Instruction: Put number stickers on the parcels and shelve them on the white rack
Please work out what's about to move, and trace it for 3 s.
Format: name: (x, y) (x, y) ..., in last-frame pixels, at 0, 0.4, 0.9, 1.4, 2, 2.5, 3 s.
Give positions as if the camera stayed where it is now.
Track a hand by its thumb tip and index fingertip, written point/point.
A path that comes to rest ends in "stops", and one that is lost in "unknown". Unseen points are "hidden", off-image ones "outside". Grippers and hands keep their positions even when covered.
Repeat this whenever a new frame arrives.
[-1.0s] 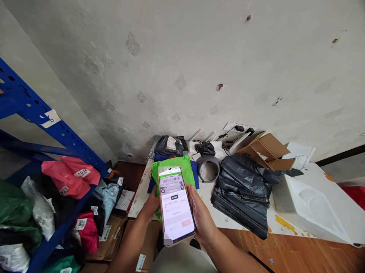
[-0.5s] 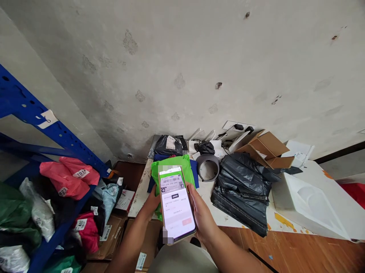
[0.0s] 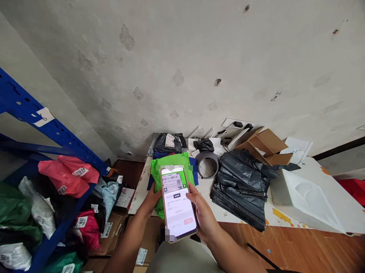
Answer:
smartphone: (179, 203) (181, 206) (180, 203) (182, 202) (185, 198) (196, 196) (219, 192)
right hand: (185, 194)/(180, 184) (188, 197)/(182, 185) (188, 201)/(184, 188) (190, 189)/(185, 187) (193, 186)/(187, 185) (206, 183)/(197, 183) (231, 184)/(220, 184)

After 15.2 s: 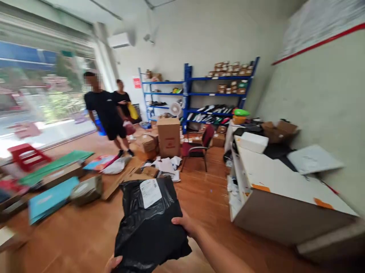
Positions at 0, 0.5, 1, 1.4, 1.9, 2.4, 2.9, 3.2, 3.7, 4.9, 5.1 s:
smartphone: hidden hidden hidden hidden (237, 117) (239, 117) (242, 110) stops
black mailer parcel with white label: (151, 222) (185, 138) (217, 124) (224, 115) (222, 113) (229, 111) (240, 112) (242, 114) stops
right hand: (171, 222)/(167, 208) (196, 151)/(198, 144) (220, 126)/(225, 125) (231, 115)/(231, 116) (236, 117)/(237, 119) (237, 116)/(240, 118) (240, 109)/(245, 112) (240, 109)/(245, 114) (239, 108)/(244, 112) (242, 111)/(243, 113) (242, 111)/(243, 113)

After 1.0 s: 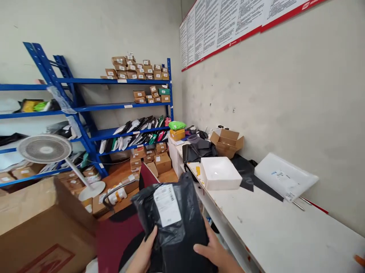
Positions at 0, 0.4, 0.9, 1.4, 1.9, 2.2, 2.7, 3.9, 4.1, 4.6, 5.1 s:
smartphone: hidden hidden (177, 135) (180, 134) (183, 128) (184, 130) (181, 127) stops
black mailer parcel with white label: (173, 224) (167, 151) (157, 136) (165, 130) (179, 129) (182, 131) stops
left hand: (156, 228)/(160, 223) (160, 149)/(163, 152) (155, 133)/(155, 135) (161, 128)/(162, 129) (177, 126)/(178, 129) (180, 128)/(181, 131) (180, 128)/(181, 131) (183, 126)/(183, 129) (183, 126)/(184, 129) unknown
right hand: (195, 249)/(197, 213) (178, 148)/(178, 147) (176, 136)/(179, 138) (177, 133)/(181, 135) (180, 126)/(187, 130) (180, 128)/(188, 132) (178, 125)/(185, 129) (181, 128)/(183, 130) stops

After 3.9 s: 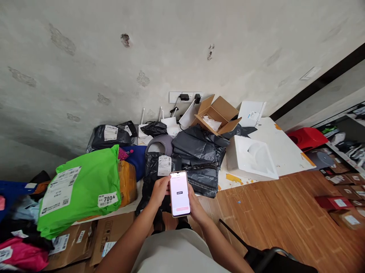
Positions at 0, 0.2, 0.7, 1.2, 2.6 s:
smartphone: (180, 194) (182, 194) (184, 196) (188, 198) (188, 199)
right hand: (189, 190)/(182, 181) (191, 190)/(182, 181) (192, 190)/(183, 182) (194, 191)/(185, 182) (184, 202)/(184, 181)

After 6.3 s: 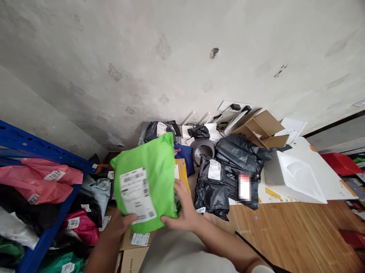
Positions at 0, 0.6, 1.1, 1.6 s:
bright green mailer parcel: (145, 184) (165, 179) (166, 178) (171, 178)
left hand: (138, 210)/(136, 188) (162, 189)/(153, 176) stops
right hand: (161, 220)/(169, 182) (183, 194)/(186, 177) (183, 194)/(185, 176) (220, 174)/(222, 174)

